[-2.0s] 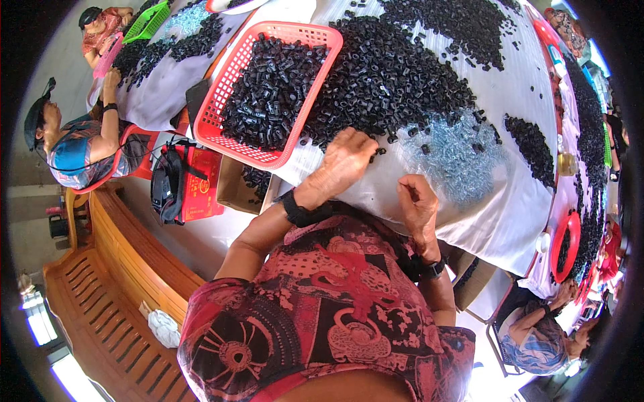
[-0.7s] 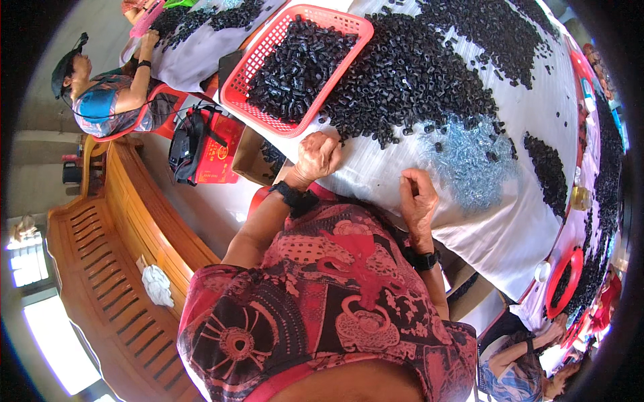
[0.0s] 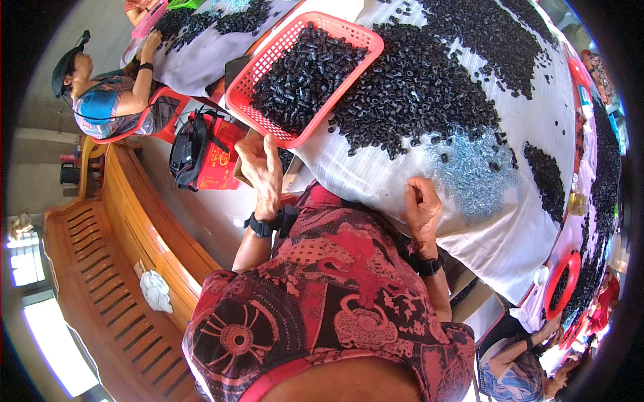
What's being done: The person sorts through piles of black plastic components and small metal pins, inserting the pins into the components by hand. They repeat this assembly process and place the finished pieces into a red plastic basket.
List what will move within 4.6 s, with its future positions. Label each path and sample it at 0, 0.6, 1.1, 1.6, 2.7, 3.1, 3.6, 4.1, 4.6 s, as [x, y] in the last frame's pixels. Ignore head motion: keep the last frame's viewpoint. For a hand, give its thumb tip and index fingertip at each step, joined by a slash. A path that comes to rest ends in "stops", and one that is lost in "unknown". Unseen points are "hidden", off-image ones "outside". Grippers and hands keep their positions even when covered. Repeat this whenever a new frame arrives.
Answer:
black plastic component: hidden hidden hidden hidden hidden hidden [414, 157] [378, 171] [369, 165]
left hand: [265, 136]/[259, 139] [248, 115]/[238, 118] [331, 153]/[331, 148] [363, 156]/[364, 152] [428, 147]/[433, 143] [427, 144]/[432, 139] [411, 158]/[417, 155] [373, 173]/[379, 170] [370, 172]/[371, 163]
right hand: [411, 189]/[411, 182] [412, 189]/[412, 183] [413, 194]/[413, 189] [412, 195]/[413, 190] [404, 197]/[407, 194] [406, 197]/[409, 193] [431, 183]/[434, 177] [389, 174]/[392, 171] [388, 171]/[389, 168]

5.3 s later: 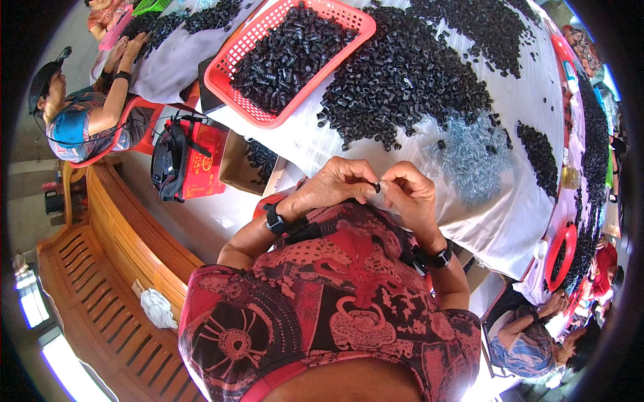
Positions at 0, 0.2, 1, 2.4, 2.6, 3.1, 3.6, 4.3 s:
black plastic component: [376, 187] [377, 181] [378, 189] [367, 168] [370, 164] [379, 165] [380, 164] hidden
small black plastic cap: hidden hidden hidden [411, 132] [407, 144] [386, 163] hidden hidden
left hand: [373, 191]/[376, 187] [374, 186]/[378, 182] [374, 190]/[376, 189] [366, 170]/[367, 170] [368, 166]/[370, 165] [375, 166]/[379, 165] [378, 167]/[377, 168] [371, 163]/[371, 166]
right hand: [384, 184]/[386, 181] [387, 183]/[391, 180] [386, 190]/[385, 188] [405, 148]/[403, 141] [407, 148]/[406, 140] [390, 166]/[389, 159] [382, 172]/[383, 159] [365, 168]/[374, 154]

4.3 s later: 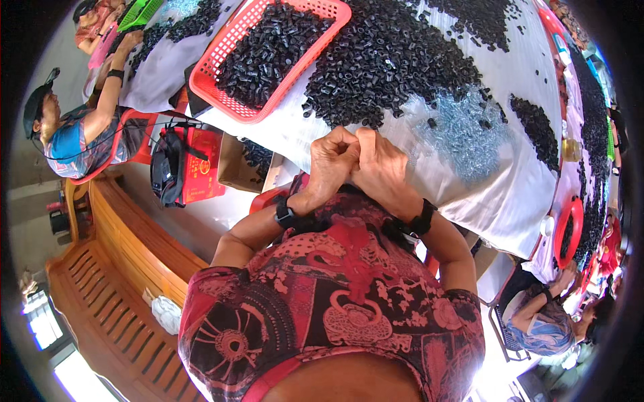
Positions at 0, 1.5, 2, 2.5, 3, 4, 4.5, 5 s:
small metal pin: hidden hidden hidden [398, 110] [404, 124] [402, 131] [427, 123] hidden
left hand: [361, 145]/[360, 148] [270, 66]/[256, 56] [336, 128]/[336, 121] [389, 116]/[392, 106] [393, 124]/[391, 138] [397, 136]/[393, 137] [397, 132]/[387, 134] [410, 88]/[416, 84]
right hand: [355, 150]/[361, 135] [407, 102]/[409, 99] [391, 63]/[396, 58] [408, 112]/[402, 102] [413, 123]/[412, 116] [406, 134]/[406, 132] [427, 128]/[428, 124] [420, 140]/[420, 138]

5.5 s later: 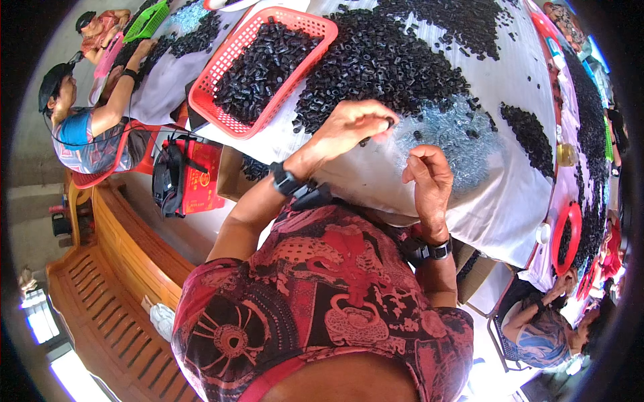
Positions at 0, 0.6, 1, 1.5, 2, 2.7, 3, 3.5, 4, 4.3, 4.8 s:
small metal pin: hidden [377, 164] [364, 193] hidden hidden hidden hidden hidden hidden hidden hidden
black plastic component: [389, 122] [367, 165] [360, 198] [356, 196] [354, 198] [341, 177] [342, 173] [348, 164] [350, 165] [355, 170] [354, 170]
small black plastic cap: hidden hidden hidden hidden hidden hidden [374, 143] [379, 155] [371, 163] [362, 167] hidden
left hand: [388, 125]/[395, 123] [364, 170]/[369, 164] [356, 198]/[362, 197] [353, 192]/[357, 192] [350, 197]/[355, 195] [337, 176]/[343, 177] [337, 173]/[342, 174] [343, 165]/[349, 165] [346, 167]/[351, 165] [350, 169]/[355, 169] [351, 173]/[352, 173]
right hand: [412, 159]/[413, 154] [376, 167]/[380, 164] [366, 197]/[369, 194] [359, 193]/[364, 188] [356, 195]/[364, 196] [367, 145]/[371, 141] [377, 147]/[380, 143] [385, 156]/[377, 146] [373, 164]/[373, 161] [367, 169]/[367, 164] [362, 171]/[360, 167]

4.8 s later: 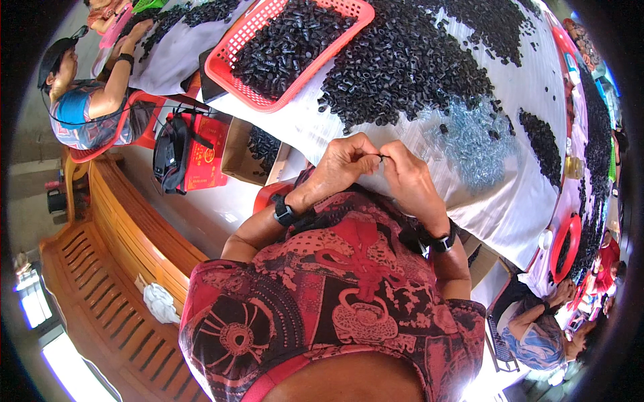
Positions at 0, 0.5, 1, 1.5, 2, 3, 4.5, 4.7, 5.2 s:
left hand: [377, 159]/[377, 160] [379, 159]/[377, 160] [380, 152]/[379, 153] [383, 146]/[388, 148] [379, 150]/[385, 147] [379, 154]/[376, 158] [359, 114]/[365, 108] [387, 88]/[394, 85] [391, 70]/[394, 64]
right hand: [389, 159]/[388, 155] [389, 159]/[390, 157] [380, 149]/[385, 146] [393, 150]/[391, 146] [398, 152]/[396, 144] [375, 162]/[383, 150] [429, 135]/[430, 129] [423, 144]/[424, 138] [413, 152]/[414, 150]

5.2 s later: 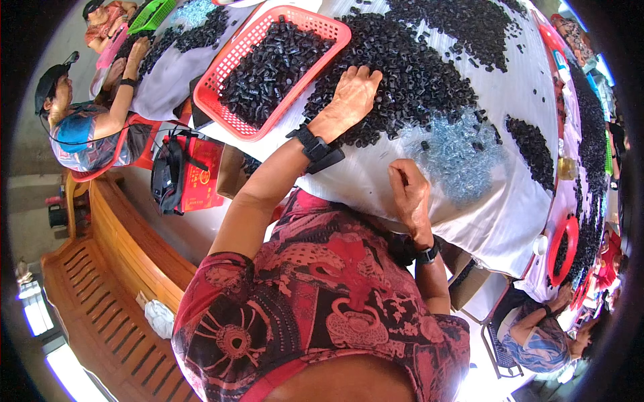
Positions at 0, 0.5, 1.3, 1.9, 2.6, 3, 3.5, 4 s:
black plastic component: hidden hidden hidden [357, 154] [364, 163] [367, 172] [369, 193] [365, 198]
left hand: [371, 90]/[374, 83] [361, 95]/[364, 92] [383, 93]/[377, 91] [356, 148]/[366, 150] [359, 164]/[360, 159] [363, 174]/[363, 170] [364, 194]/[367, 190] [361, 197]/[361, 196]
right hand: [394, 171]/[396, 169] [400, 168]/[400, 165] [394, 172]/[394, 170] [389, 165]/[389, 160] [377, 166]/[377, 165] [378, 172]/[380, 172] [375, 189]/[379, 188] [371, 194]/[375, 195]

